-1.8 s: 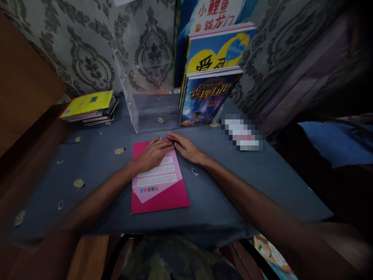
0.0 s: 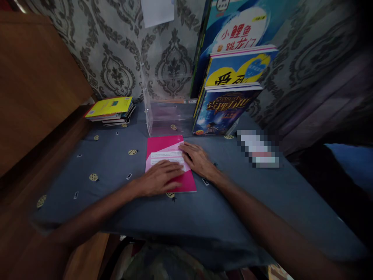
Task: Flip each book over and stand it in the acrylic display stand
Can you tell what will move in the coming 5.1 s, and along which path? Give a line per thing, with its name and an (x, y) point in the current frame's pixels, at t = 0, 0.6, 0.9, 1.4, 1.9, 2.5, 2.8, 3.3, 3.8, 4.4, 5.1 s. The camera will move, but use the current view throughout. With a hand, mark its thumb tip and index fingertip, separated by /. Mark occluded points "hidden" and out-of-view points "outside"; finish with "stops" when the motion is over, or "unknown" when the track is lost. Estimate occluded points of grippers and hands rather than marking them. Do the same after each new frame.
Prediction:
pink children's picture book: (170, 163) (168, 162) (168, 162) (168, 163) (168, 163) (167, 168) (171, 202) (175, 229) (179, 157) (168, 173) (171, 174)
left hand: (180, 185)/(185, 172) (145, 162)/(151, 157) (142, 185)/(150, 179) (148, 201)/(161, 195) (186, 201)/(196, 195) (153, 197)/(157, 175) (143, 258)/(155, 210) (135, 265)/(153, 229) unknown
right hand: (183, 154)/(176, 148) (182, 155)/(176, 149) (182, 155)/(175, 150) (181, 154)/(175, 150) (182, 154)/(176, 150) (182, 173)/(174, 164) (192, 241)/(180, 205) (216, 250)/(194, 236) (208, 160)/(199, 160) (182, 158)/(187, 162) (157, 158)/(151, 145)

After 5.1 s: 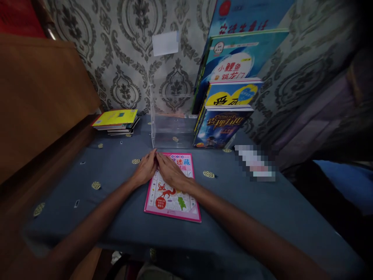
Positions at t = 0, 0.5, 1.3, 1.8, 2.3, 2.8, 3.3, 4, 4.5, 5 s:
pink children's picture book: (174, 184) (173, 185) (172, 184) (168, 187) (159, 182) (160, 179) (159, 177) (161, 176) (160, 182) (166, 186)
left hand: (155, 163)/(158, 149) (156, 163)/(159, 151) (148, 180)/(155, 173) (153, 173)/(155, 165) (180, 185)/(174, 172) (185, 187)/(182, 183) (185, 185)/(182, 185) (186, 186)/(181, 184) (168, 170)/(166, 164) (159, 165)/(155, 162)
right hand: (160, 168)/(154, 155) (181, 166)/(179, 155) (187, 166)/(185, 156) (191, 166)/(189, 162) (195, 170)/(188, 166) (197, 168)/(189, 164) (198, 167)/(190, 163) (199, 168)/(189, 163) (189, 177)/(183, 173) (189, 173)/(183, 165)

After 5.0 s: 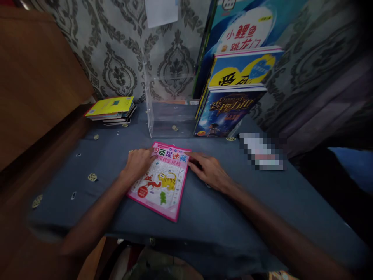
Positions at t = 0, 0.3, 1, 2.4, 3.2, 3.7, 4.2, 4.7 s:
pink children's picture book: (164, 177) (170, 165) stops
left hand: (156, 156)/(152, 153) (151, 152)/(149, 152) (149, 150)/(152, 147) (158, 202)/(169, 194) (149, 201)/(157, 193) (152, 185)/(156, 179) (157, 152)/(158, 148) (157, 152)/(158, 147)
right hand: (188, 163)/(182, 155) (182, 154)/(178, 146) (181, 155)/(180, 145) (198, 203)/(188, 198) (177, 219)/(170, 196) (188, 219)/(179, 197) (188, 214)/(177, 194) (173, 158)/(171, 148)

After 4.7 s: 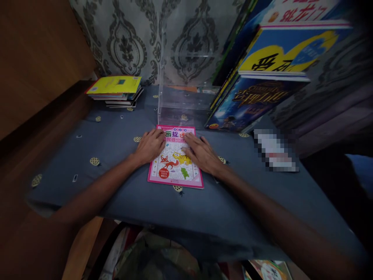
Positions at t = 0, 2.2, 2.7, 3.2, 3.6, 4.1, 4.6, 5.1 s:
pink children's picture book: (176, 155) (170, 168) (185, 157) (193, 134) (190, 128) (188, 125) (188, 144) (180, 160)
right hand: (182, 150)/(180, 138) (215, 148)/(200, 149) (223, 131)/(201, 140) (220, 140)/(204, 133) (214, 137)/(200, 132) (207, 142)/(195, 139) (231, 129)/(216, 135) (209, 188)/(193, 178)

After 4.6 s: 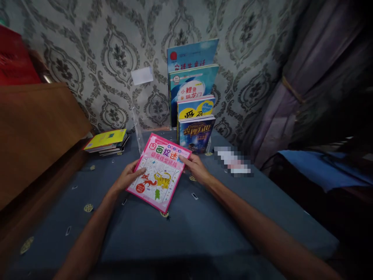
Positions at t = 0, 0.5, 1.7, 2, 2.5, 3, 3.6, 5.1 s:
pink children's picture book: (160, 171) (162, 186) (164, 188) (164, 188) (163, 185) (153, 184) (157, 189) (156, 190)
left hand: (147, 169)/(148, 164) (142, 185)/(153, 180) (148, 179)/(151, 172) (164, 175)/(169, 168) (182, 209)/(192, 202) unknown
right hand: (179, 155)/(177, 161) (188, 206)/(173, 199) (173, 167)/(167, 161) (175, 166)/(168, 159) (175, 166)/(168, 159) (181, 177)/(177, 173) (187, 176)/(179, 170) (189, 201)/(181, 198)

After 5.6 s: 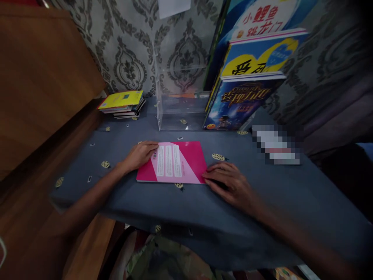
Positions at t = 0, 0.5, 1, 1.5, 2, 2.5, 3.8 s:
pink children's picture book: (173, 162) (182, 158) (183, 159) (181, 161) (182, 161) (181, 159) (194, 189)
left hand: (156, 150)/(161, 147) (156, 155)/(159, 153) (155, 157)/(159, 155) (156, 157)/(159, 154) (164, 196)/(173, 192) (164, 196)/(174, 194) (150, 188)/(174, 188)
right hand: (206, 181)/(198, 178) (219, 161)/(207, 159) (159, 174)/(150, 169) (178, 203)/(164, 194) (185, 200)/(170, 189) (212, 170)/(204, 160) (220, 234)/(202, 218)

